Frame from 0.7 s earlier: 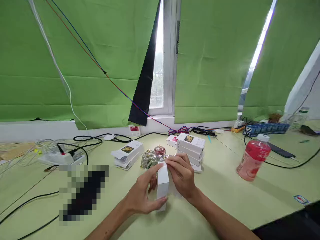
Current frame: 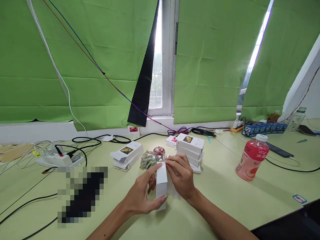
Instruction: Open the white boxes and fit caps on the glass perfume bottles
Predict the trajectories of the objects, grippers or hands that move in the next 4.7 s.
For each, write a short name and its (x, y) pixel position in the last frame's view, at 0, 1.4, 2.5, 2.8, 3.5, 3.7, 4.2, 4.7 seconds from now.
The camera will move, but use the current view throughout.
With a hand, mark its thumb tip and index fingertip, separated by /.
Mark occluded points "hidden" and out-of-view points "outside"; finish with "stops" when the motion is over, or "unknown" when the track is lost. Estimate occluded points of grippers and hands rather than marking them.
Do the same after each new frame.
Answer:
plain-backed white box: (162, 184) (156, 173) stops
left hand: (162, 195)/(161, 164) (157, 176)/(150, 155) (158, 177)/(151, 155) (158, 177)/(152, 155) (158, 178)/(150, 155) (159, 179)/(152, 156) stops
right hand: (168, 163)/(163, 163) (177, 161)/(172, 156) (163, 173)/(160, 156) stops

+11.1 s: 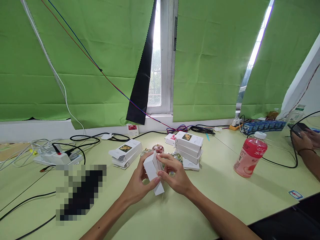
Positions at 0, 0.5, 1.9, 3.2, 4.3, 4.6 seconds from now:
plain-backed white box: (154, 173) (153, 172) (154, 173) (144, 163) stops
left hand: (159, 175)/(153, 154) (160, 179)/(153, 153) (161, 178)/(153, 153) (150, 164)/(137, 146) (152, 166)/(138, 146) (152, 166)/(138, 147)
right hand: (157, 173)/(155, 158) (157, 174)/(154, 158) (158, 170)/(155, 155) (153, 177)/(154, 158) (152, 181)/(153, 156) (152, 182)/(153, 157)

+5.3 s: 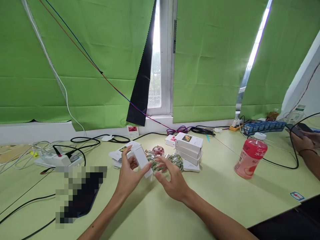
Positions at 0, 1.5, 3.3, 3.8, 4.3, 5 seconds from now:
plain-backed white box: (142, 161) hidden (122, 186) stops
white box with red flower picture: (171, 140) (171, 140) hidden hidden hidden (157, 129)
right hand: (156, 174)/(156, 157) (157, 143)/(157, 141) unknown

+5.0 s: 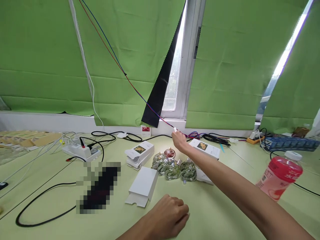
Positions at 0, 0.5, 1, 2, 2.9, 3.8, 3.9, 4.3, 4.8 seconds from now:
white box with red flower picture: (175, 131) (178, 128) (181, 161) (179, 178) (179, 187) (183, 187) (184, 186) (182, 177) (181, 174)
left hand: (184, 216)/(180, 222) (184, 204)/(184, 210) (176, 179)/(166, 163) (178, 180)/(169, 159) (173, 182)/(169, 168) (173, 182)/(171, 169) (175, 182)/(173, 168) (171, 176)/(173, 160) (158, 162)/(158, 157)
right hand: (174, 139)/(174, 136) (187, 128)/(181, 125) (202, 161)/(200, 156) (196, 183)/(193, 177) (190, 165)/(185, 181) (185, 167)/(179, 180) (188, 164)/(181, 177) (195, 160)/(186, 163) (196, 161)/(188, 161)

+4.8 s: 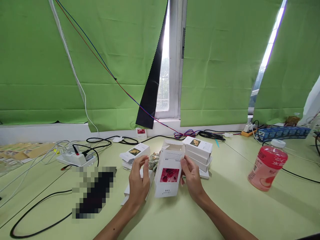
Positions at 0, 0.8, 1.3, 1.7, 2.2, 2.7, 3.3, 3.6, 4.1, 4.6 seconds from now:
white box with red flower picture: (169, 171) (164, 181) stops
left hand: (147, 163)/(148, 158) (153, 169)/(154, 160) (148, 163)/(154, 161) (149, 160)/(152, 162) (151, 162)/(152, 165) stops
right hand: (181, 158)/(175, 159) (172, 166)/(166, 162) (171, 168)/(166, 161) (170, 171)/(165, 161) stops

